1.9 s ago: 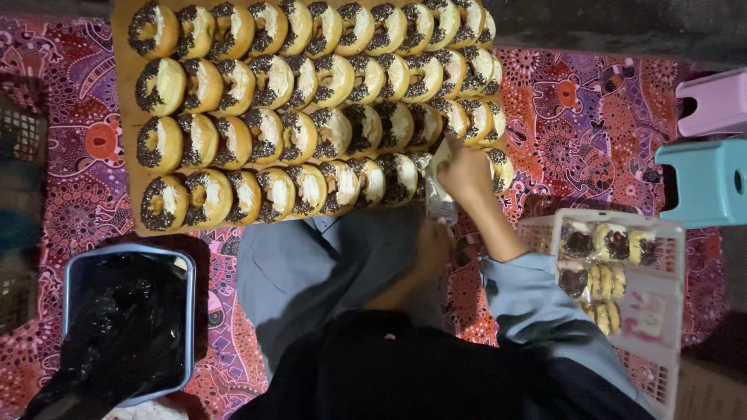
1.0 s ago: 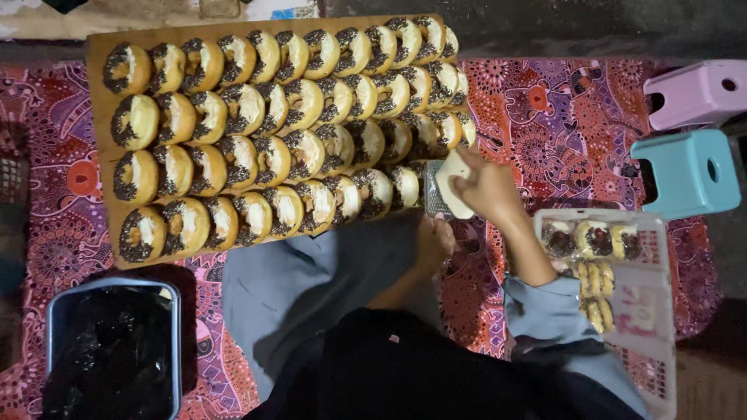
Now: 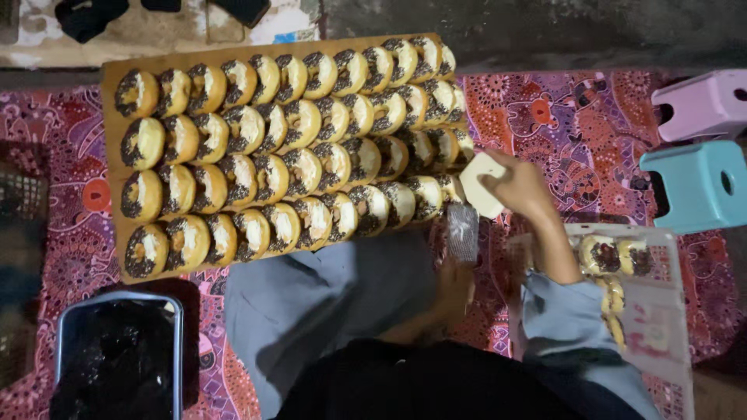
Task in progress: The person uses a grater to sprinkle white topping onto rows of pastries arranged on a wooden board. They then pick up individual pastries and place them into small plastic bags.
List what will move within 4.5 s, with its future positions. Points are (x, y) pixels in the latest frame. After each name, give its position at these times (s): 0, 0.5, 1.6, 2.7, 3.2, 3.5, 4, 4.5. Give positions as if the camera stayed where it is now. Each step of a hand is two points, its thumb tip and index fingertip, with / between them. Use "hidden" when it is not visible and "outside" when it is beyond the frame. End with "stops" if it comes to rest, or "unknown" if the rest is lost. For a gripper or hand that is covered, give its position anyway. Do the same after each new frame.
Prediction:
small metal hand grater: (462, 231) (451, 197) (466, 236) (471, 222) (487, 251) (448, 258) (376, 272) (172, 252)
block of white cheese: (482, 184) (467, 195) (506, 196) (476, 192) (574, 191) (620, 236) (470, 222) (218, 227)
left hand: (458, 259)/(465, 275) (461, 224)/(462, 236) (462, 270)/(464, 278) (471, 246)/(474, 252) (478, 291)/(482, 296) (465, 298)/(468, 302) (354, 308)/(359, 305) (177, 278)/(195, 288)
right hand: (482, 182)/(491, 151) (465, 189)/(473, 160) (508, 190)/(517, 165) (476, 183)/(483, 163) (580, 192)/(598, 164) (621, 235)/(648, 204) (494, 216)/(473, 193) (210, 229)/(208, 189)

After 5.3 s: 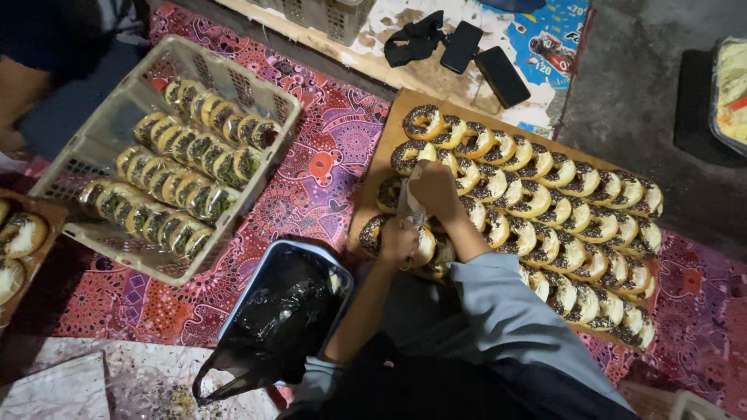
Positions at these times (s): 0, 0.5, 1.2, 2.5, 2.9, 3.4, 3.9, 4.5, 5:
small metal hand grater: (410, 203) (413, 215) (432, 216) (451, 238) (454, 221) (458, 235) (473, 260) (479, 225) (481, 271)
block of white cheese: (416, 187) (414, 193) (456, 187) (470, 200) (468, 212) (460, 214) (498, 203) (490, 215) (487, 212)
left hand: (412, 222)/(413, 228) (413, 233)/(413, 248) (432, 240)/(430, 254) (449, 268)/(451, 276) (460, 241)/(460, 257) (461, 253)/(461, 270) (469, 282)/(466, 299) (482, 247)/(481, 258) (477, 299)/(476, 312)
right hand: (419, 184)/(422, 181) (420, 182)/(422, 184) (448, 179)/(458, 158) (468, 193)/(472, 177) (467, 206)/(471, 186) (460, 205)/(464, 196) (495, 196)/(502, 185) (492, 205)/(495, 191) (482, 200)/(488, 196)

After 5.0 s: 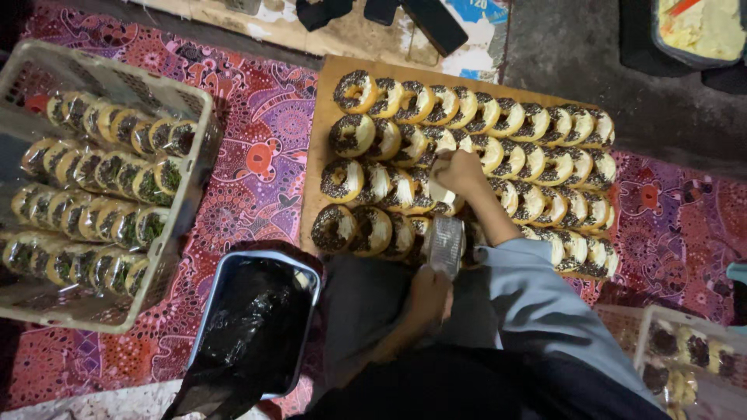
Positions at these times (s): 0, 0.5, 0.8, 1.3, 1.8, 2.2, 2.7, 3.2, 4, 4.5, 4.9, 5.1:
small metal hand grater: (445, 244) (467, 210) (462, 203) (468, 238) (500, 205) (498, 207) (507, 263) (529, 221) (526, 215) (553, 254) (547, 210) (553, 211)
block of white cheese: (441, 181) (499, 201) (474, 193) (468, 190) (535, 196) (505, 192) (516, 192) (585, 208) (533, 197) (580, 192) (589, 207) (573, 203)
left hand: (445, 273)/(446, 286) (466, 234)/(466, 249) (469, 225)/(468, 236) (468, 264)/(464, 283) (499, 231)/(498, 246) (502, 226)/(501, 236) (503, 290)/(505, 297) (531, 256)/(526, 254) (528, 232)/(522, 241) (551, 286)/(550, 292) (551, 237)/(548, 251) (558, 231)/(554, 241)
right hand: (434, 170)/(441, 163) (496, 193)/(503, 175) (477, 185)/(479, 169) (467, 180)/(469, 168) (532, 186)/(535, 172) (507, 184)/(508, 172) (515, 179)/(515, 172) (580, 205)/(591, 177) (538, 183)/(535, 171) (581, 186)/(583, 169) (588, 200)/(587, 180) (574, 195)/(572, 177)

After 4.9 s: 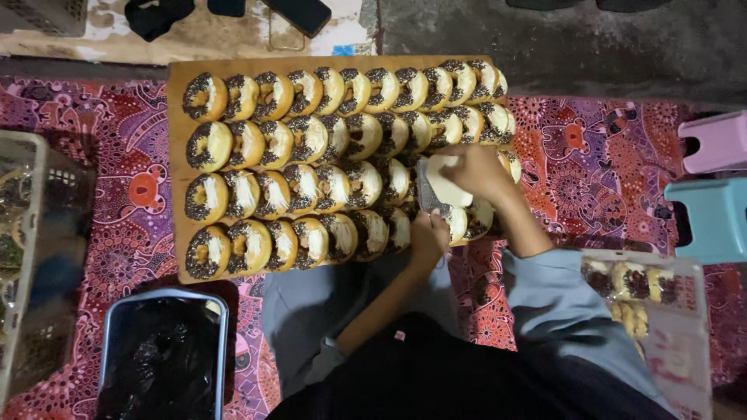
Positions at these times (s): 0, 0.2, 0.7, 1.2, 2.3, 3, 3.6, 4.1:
small metal hand grater: (428, 187) (431, 187) (447, 218) (459, 186) (480, 211) (472, 181) (489, 246) (496, 179)
block of white cheese: (447, 180) (438, 177) (438, 166) (483, 173) (512, 170) (479, 166) (524, 155) (533, 176)
left hand: (438, 214)/(440, 228) (438, 207)/(440, 217) (449, 245)/(447, 252) (463, 208)/(463, 223) (481, 244)/(479, 260) (474, 206)/(477, 217) (485, 275)/(489, 284) (496, 206)/(494, 218)
right hand: (442, 173)/(440, 152) (436, 168)/(432, 150) (433, 155)/(433, 145) (477, 164)/(478, 145) (505, 160)/(506, 145) (479, 154)/(475, 150) (522, 152)/(523, 135) (530, 181)/(540, 155)

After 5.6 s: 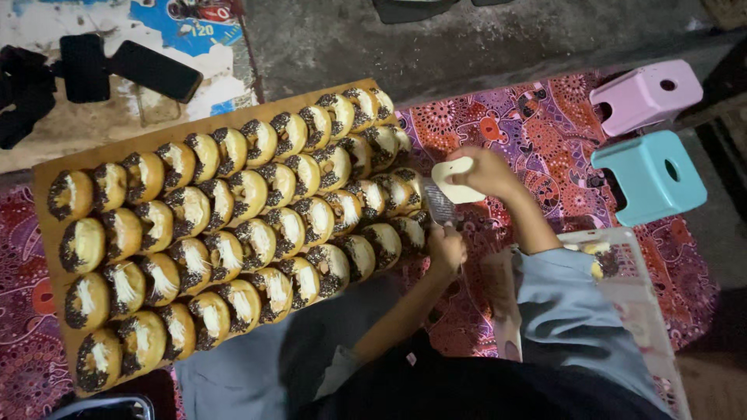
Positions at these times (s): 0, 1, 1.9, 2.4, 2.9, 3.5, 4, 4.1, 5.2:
small metal hand grater: (439, 202) (436, 215) outside outside (130, 333) (97, 246) (95, 258) (95, 257) (154, 235)
block of white cheese: (456, 180) (428, 186) (446, 221) (390, 254) (200, 277) (35, 256) (72, 250) (70, 250) (104, 244)
left hand: (450, 224)/(449, 231) (449, 234)/(449, 238) outside outside (147, 365)/(168, 373) (118, 268)/(127, 269) (116, 271)/(127, 284) (119, 274)/(128, 283) (178, 253)/(182, 266)
right hand: (449, 183)/(448, 161) (424, 182)/(426, 169) (444, 216)/(444, 195) (397, 254)/(391, 228) (188, 287)/(200, 228) (28, 251)/(17, 231) (57, 239)/(54, 222) (55, 239)/(49, 223) (96, 237)/(92, 214)

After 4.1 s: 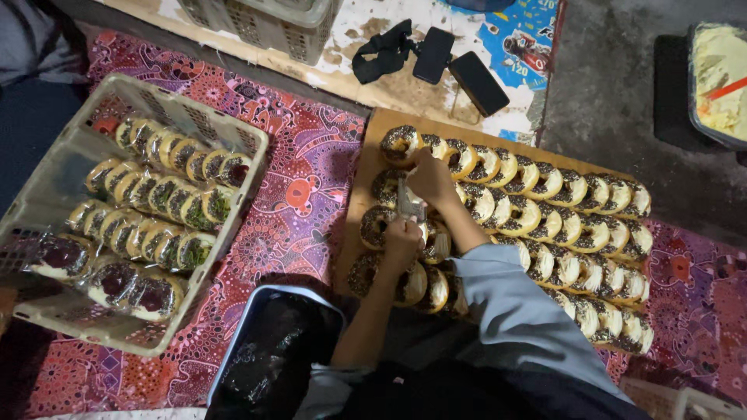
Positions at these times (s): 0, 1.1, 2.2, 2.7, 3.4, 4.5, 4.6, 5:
small metal hand grater: (410, 198) (434, 203) (454, 218) (456, 220) (482, 225) (490, 253) (493, 241) (487, 216)
block of white cheese: (412, 187) (443, 198) (482, 200) (460, 205) (512, 204) (528, 206) (530, 212) (504, 209)
left hand: (416, 220)/(418, 230) (441, 227)/(439, 238) (457, 244)/(453, 252) (463, 239)/(460, 252) (477, 250)/(477, 260) (486, 277)/(487, 289) (488, 260)/(490, 272) (489, 237)/(486, 254)
right hand: (414, 174)/(412, 161) (445, 192)/(450, 174) (476, 199)/(489, 182) (459, 194)/(470, 184) (508, 201)/(520, 186) (523, 202)/(541, 188) (523, 210)/(542, 193) (504, 209)/(515, 190)

